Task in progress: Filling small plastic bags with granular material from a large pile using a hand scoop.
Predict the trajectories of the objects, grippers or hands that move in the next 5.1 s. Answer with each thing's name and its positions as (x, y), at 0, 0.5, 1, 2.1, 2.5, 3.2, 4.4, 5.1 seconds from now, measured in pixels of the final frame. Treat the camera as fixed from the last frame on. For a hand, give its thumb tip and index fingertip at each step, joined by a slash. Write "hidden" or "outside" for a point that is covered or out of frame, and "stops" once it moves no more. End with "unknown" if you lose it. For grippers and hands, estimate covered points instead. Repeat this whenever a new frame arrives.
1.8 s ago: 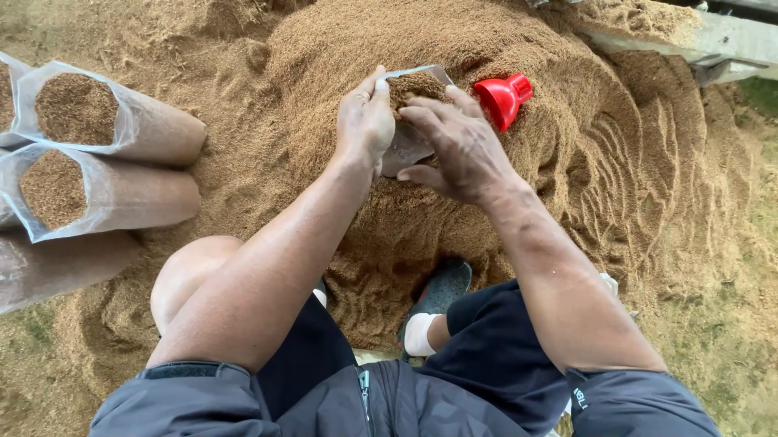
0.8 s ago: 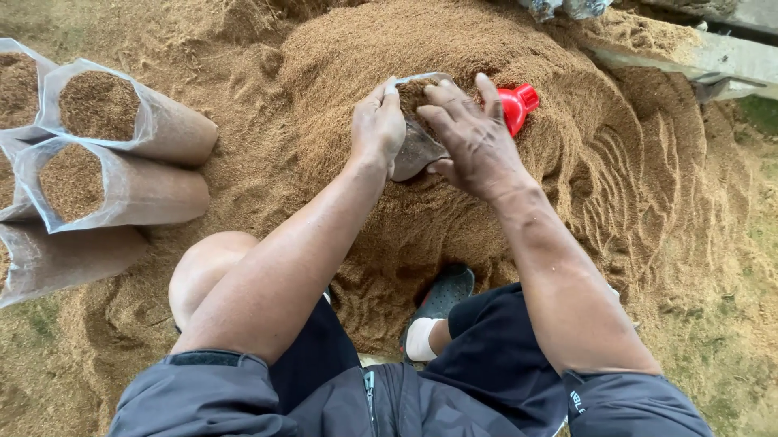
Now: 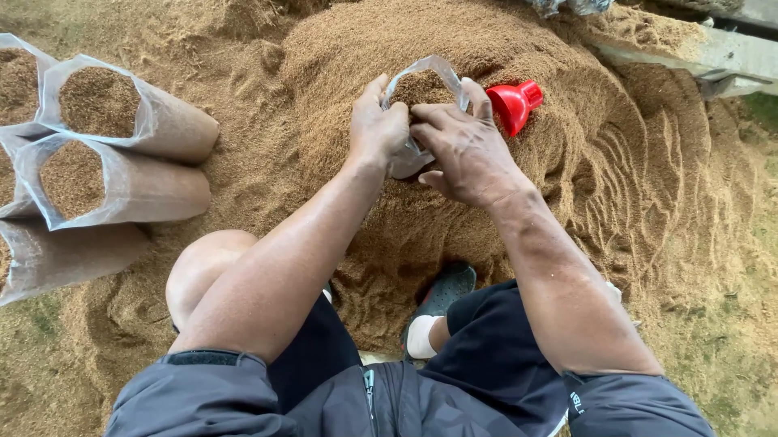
red plastic funnel scoop: (514, 106) (514, 106) (514, 106) (514, 106) (508, 99) (601, 162) (578, 122) (499, 79)
clear plastic bag of sawdust: (421, 113) (416, 123) (416, 121) (429, 119) (431, 116) (431, 113) (443, 108) (439, 112)
left hand: (398, 115)/(382, 78) (386, 86)/(399, 70) (387, 86)/(393, 67) (407, 130)/(391, 88) (411, 125)/(389, 88) (412, 131)/(374, 81) (411, 109)/(376, 74) (413, 94)/(393, 70)
right hand: (432, 177)/(412, 128) (413, 187)/(396, 111) (401, 174)/(401, 108) (491, 101)/(520, 64) (508, 117)/(520, 92) (599, 173)/(617, 170) (595, 119)/(573, 118) (509, 88)/(518, 60)

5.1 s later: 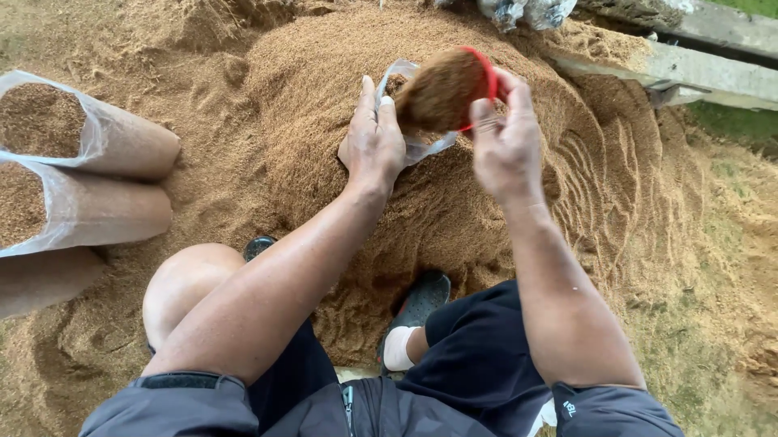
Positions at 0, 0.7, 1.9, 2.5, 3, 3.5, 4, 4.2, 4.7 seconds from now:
red plastic funnel scoop: (468, 89) (503, 80) (492, 118) stops
clear plastic bag of sawdust: (411, 120) (408, 128) (394, 120) (399, 121) (395, 121) (393, 118) (400, 123) (401, 118) (402, 115)
left hand: (384, 103)/(364, 78) (374, 116)/(353, 93) (367, 103)/(372, 84) (356, 99)/(355, 79) (358, 105)/(359, 84) (362, 104)/(364, 81) (363, 100)/(360, 76) (369, 104)/(364, 77) (374, 102)/(368, 77)
right hand: (479, 97)/(486, 69) (506, 94)/(538, 78) (383, 160)/(390, 132) (405, 141)/(414, 147) (394, 168)/(393, 130) (379, 176)/(366, 120) (421, 126)/(429, 149) (404, 168)/(388, 129) (397, 175)/(376, 92)

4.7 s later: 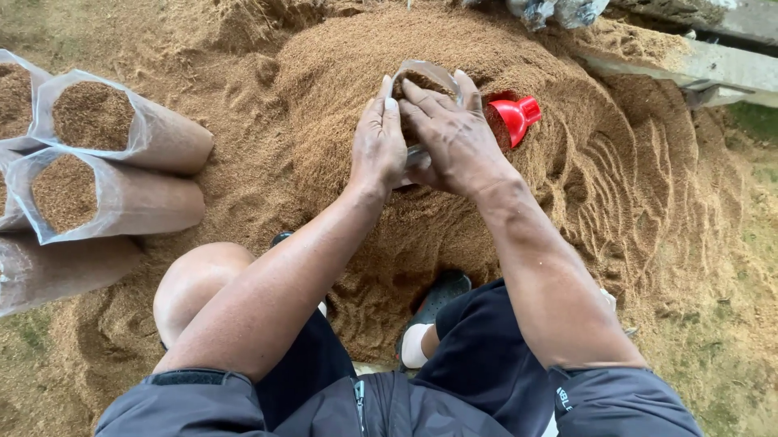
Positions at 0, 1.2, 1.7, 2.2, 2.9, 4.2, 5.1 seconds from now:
red plastic funnel scoop: (514, 119) (514, 119) (517, 116) (535, 98) (537, 191) (526, 84) (507, 67)
right hand: (416, 175)/(396, 93) (398, 185)/(404, 130) (508, 135)/(541, 102) (535, 108)/(547, 97) (536, 180)/(533, 196) (555, 69)/(516, 67) (524, 82)/(536, 53)

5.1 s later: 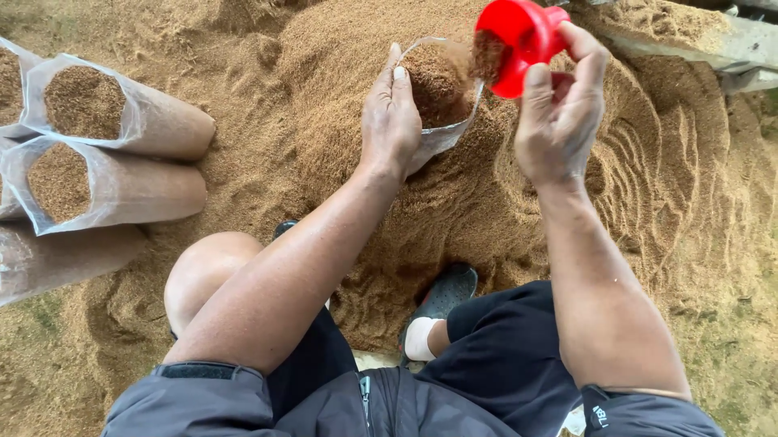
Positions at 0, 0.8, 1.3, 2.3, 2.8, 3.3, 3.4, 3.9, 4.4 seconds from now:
red plastic funnel scoop: (519, 44) (536, 93) stops
left hand: (400, 74)/(396, 46) (405, 75)/(401, 46) (399, 76)/(400, 49) (399, 77)/(376, 48) (392, 85)/(392, 56) (403, 84)/(403, 54) (402, 86)/(403, 54) (387, 78)/(388, 57) (394, 80)/(394, 52)
right hand: (539, 61)/(554, 28) (434, 153)/(442, 68) (427, 121)/(425, 138) (452, 104)/(457, 125) (427, 147)/(421, 132) (413, 152)/(405, 84) (412, 156)/(397, 102) (446, 105)/(433, 125) (406, 148)/(390, 80)

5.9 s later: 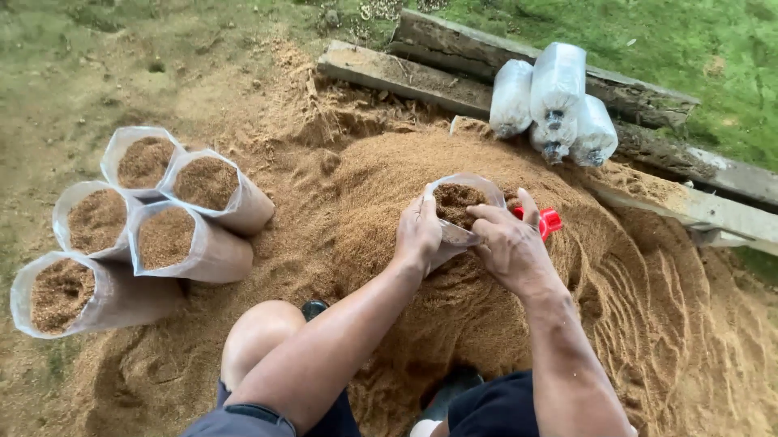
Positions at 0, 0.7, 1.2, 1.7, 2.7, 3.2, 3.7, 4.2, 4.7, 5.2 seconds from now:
red plastic funnel scoop: (542, 222) (542, 222) (542, 222) (542, 222) (542, 222) (549, 215) (539, 215) (596, 263) (560, 271) (580, 246)
clear plastic bag of sawdust: (459, 215) (469, 212) (467, 203) (464, 209) (467, 208) (467, 208) (468, 205) (466, 202) (468, 199) (472, 200)
left hand: (432, 196)/(435, 192) (449, 205)/(433, 187) (452, 197)/(427, 177) (437, 188)/(436, 175) (450, 190)/(452, 172) (437, 187)/(440, 170) (440, 182)/(439, 165) (438, 182)/(435, 163) (445, 184)/(436, 161) (444, 175)/(439, 156)
right hand: (467, 238)/(473, 236) (471, 256)/(472, 219) (475, 226)/(472, 232) (454, 247)/(448, 200) (455, 259)/(454, 232) (521, 199)/(532, 194) (534, 221)/(552, 206) (587, 268)/(598, 267) (563, 269)/(556, 269) (587, 237)/(570, 229)

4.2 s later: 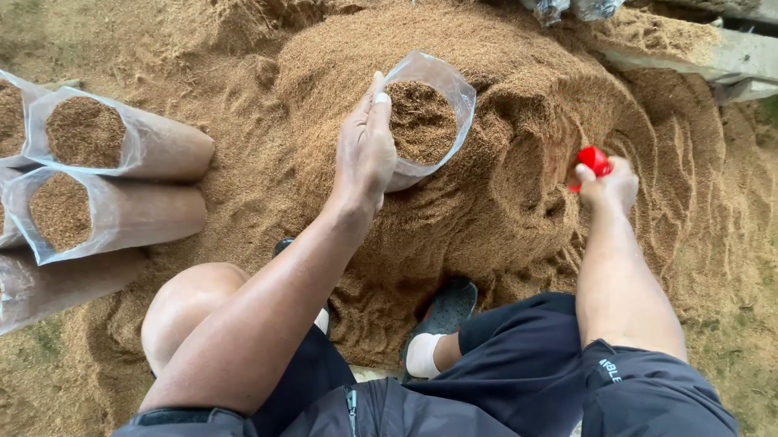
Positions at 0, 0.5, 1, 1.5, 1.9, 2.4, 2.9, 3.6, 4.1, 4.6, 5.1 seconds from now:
red plastic funnel scoop: (591, 164) (551, 178) (572, 147) (551, 70) (442, 87) (540, 65) (512, 112) (515, 120) stops
left hand: (381, 101)/(378, 74) (390, 102)/(378, 70) (388, 90)/(383, 63) (395, 89)/(386, 61) (388, 88)/(405, 104) (395, 125)/(381, 47) (410, 130)/(385, 68) (386, 94)/(393, 84) (372, 101)/(370, 77) (370, 103)/(388, 100) (372, 106)/(358, 86)
right hand: (581, 170)/(594, 167) (554, 176)/(546, 176) (579, 137)/(561, 129) (561, 71)/(545, 60) (460, 92)/(459, 57) (523, 76)/(573, 49) (518, 104)/(544, 76) (407, 191)/(388, 87) (437, 177)/(417, 118) (409, 189)/(397, 158) (405, 186)/(392, 101)

